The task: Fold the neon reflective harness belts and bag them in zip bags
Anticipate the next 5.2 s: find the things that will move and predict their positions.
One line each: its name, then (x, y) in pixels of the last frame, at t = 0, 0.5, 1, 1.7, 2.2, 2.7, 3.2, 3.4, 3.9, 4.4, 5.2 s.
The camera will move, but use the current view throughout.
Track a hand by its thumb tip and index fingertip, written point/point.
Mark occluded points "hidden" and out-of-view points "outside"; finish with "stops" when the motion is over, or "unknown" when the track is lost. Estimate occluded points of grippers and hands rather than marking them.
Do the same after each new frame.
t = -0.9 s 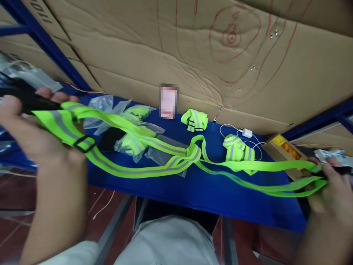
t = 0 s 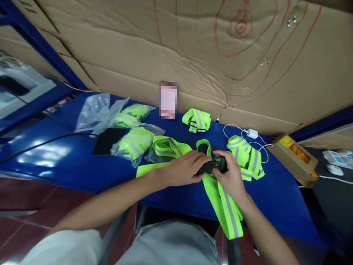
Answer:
neon reflective harness belt: (204, 168) (200, 168) (207, 166) (208, 164) (214, 161) (202, 162) (197, 168) (196, 167) (201, 165) (205, 162) (198, 158)
left hand: (200, 171)/(211, 161) (201, 170)/(210, 159) (203, 165)/(216, 146) (216, 162)/(210, 116) (221, 172)/(221, 166) (215, 158)/(214, 147) (209, 166)/(214, 152) (209, 165)/(209, 158) (209, 176)/(212, 175) (204, 161)/(211, 139) (201, 146)/(203, 133)
right hand: (216, 167)/(214, 153) (207, 172)/(207, 155) (211, 172)/(218, 139) (222, 144)/(221, 154) (243, 132)/(230, 151) (211, 139)/(202, 142) (204, 151)/(197, 140) (198, 157)/(197, 150) (202, 142)/(201, 135) (211, 146)/(209, 128) (201, 143)/(198, 128)

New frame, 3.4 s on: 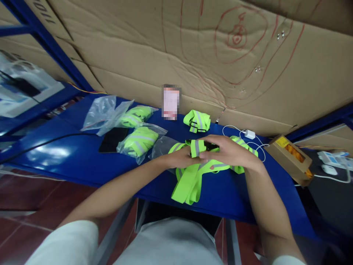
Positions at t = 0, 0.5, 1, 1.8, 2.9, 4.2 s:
neon reflective harness belt: (197, 163) (202, 161) (206, 157) (199, 155) (202, 156) (202, 155)
left hand: (209, 161)/(210, 156) (210, 170)/(212, 170) (205, 156)/(211, 137) (202, 142)/(204, 132) (208, 153)/(208, 140) (214, 164)/(215, 161)
right hand: (199, 153)/(199, 147) (203, 139)/(202, 133) (211, 143)/(210, 127) (202, 140)/(199, 127) (205, 137)/(201, 129) (210, 129)/(207, 131)

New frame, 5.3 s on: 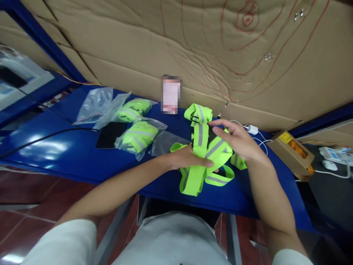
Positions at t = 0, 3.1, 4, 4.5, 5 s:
neon reflective harness belt: (205, 153) (266, 127) (220, 144) (207, 147) (212, 149)
left hand: (218, 167)/(220, 158) (230, 150)/(234, 122) (223, 161)/(221, 153) (216, 156)/(210, 155) (217, 169)/(222, 163)
right hand: (212, 129)/(207, 126) (282, 123)/(264, 128) (228, 122)/(224, 128) (204, 143)/(199, 127) (210, 134)/(213, 136)

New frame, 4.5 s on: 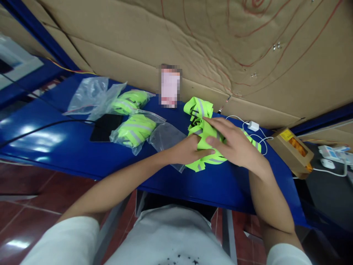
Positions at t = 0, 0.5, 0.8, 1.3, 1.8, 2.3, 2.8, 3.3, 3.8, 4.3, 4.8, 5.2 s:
neon reflective harness belt: (207, 143) (212, 145) (222, 145) (222, 154) (212, 148) (208, 155) (212, 148) (213, 149) (212, 150) (212, 148) (202, 149) (209, 146)
clear zip bag: (168, 144) (168, 144) (168, 144) (170, 157) (169, 161) stops
left hand: (215, 152)/(210, 151) (216, 166)/(222, 160) (218, 165)/(216, 159) (223, 176)/(223, 172) (219, 155)/(215, 151) (216, 165)/(224, 158) (213, 168)/(215, 159) (212, 175)/(214, 162) (214, 169)/(217, 161) (217, 166)/(219, 159) (210, 163)/(208, 156) (212, 166)/(216, 159)
right hand: (204, 139)/(199, 121) (210, 129)/(213, 131) (223, 132)/(225, 140) (224, 130)/(222, 140) (217, 126)/(213, 125) (203, 139)/(205, 125) (215, 131)/(214, 132) (213, 129)/(209, 124) (209, 124)/(208, 123) (207, 123)/(206, 123) (196, 152)/(193, 126) (205, 133)/(206, 124)

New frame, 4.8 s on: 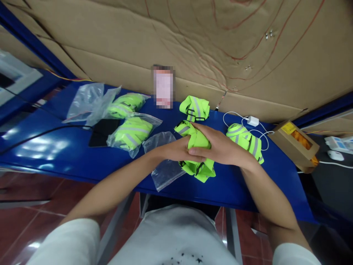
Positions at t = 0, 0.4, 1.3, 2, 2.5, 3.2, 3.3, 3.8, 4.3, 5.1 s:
neon reflective harness belt: (197, 149) (203, 145) (218, 140) (212, 146) (218, 146) (213, 144) (214, 138) (212, 133) (209, 137) (207, 136)
left hand: (205, 162)/(204, 155) (206, 165)/(212, 157) (205, 138)/(204, 129) (211, 170)/(217, 146) (215, 167)/(217, 155) (211, 158)/(207, 145) (209, 145)/(202, 128) (213, 154)/(211, 127) (216, 149)/(213, 130) (204, 145)/(202, 128)
right hand: (190, 152)/(188, 125) (198, 132)/(200, 122) (232, 123)/(225, 127) (212, 146)/(216, 133) (219, 144)/(224, 134) (221, 128)/(211, 132) (227, 127)/(215, 128) (226, 133)/(214, 126) (212, 144)/(224, 123) (221, 135)/(214, 126)

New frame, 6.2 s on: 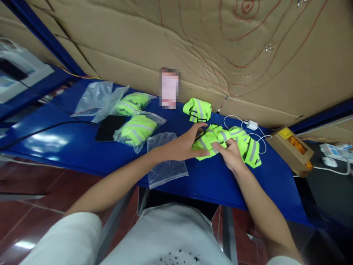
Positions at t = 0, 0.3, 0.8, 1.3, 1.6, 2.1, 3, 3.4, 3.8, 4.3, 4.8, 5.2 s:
neon reflective harness belt: (212, 141) (219, 135) (222, 137) (221, 139) (219, 139) (212, 145) (213, 149) (207, 146) (199, 154) (189, 161) (180, 173) (175, 178)
clear zip bag: (166, 160) (167, 159) (174, 155) (178, 154) (179, 152) (179, 148) (188, 159) (187, 156) (191, 157) (192, 158) (182, 170) (177, 176)
left hand: (208, 152)/(207, 127) (152, 171)/(183, 162) (189, 158)/(186, 151) (194, 151)/(195, 153) (194, 147)/(195, 149) (195, 146)/(197, 146) (207, 158)/(205, 148) (207, 154)/(206, 139) (213, 160)/(210, 142) (212, 153)/(209, 141) (199, 162)/(205, 150) (202, 161)/(198, 167)
right hand: (211, 143)/(214, 139) (221, 133)/(224, 132) (226, 136)/(227, 134) (225, 136)/(226, 134) (224, 136)/(224, 136) (212, 145)/(215, 139) (216, 153)/(216, 143) (211, 153)/(215, 137) (211, 154)/(212, 145) (209, 163)/(206, 149) (202, 156)/(199, 149) (203, 155)/(201, 156)

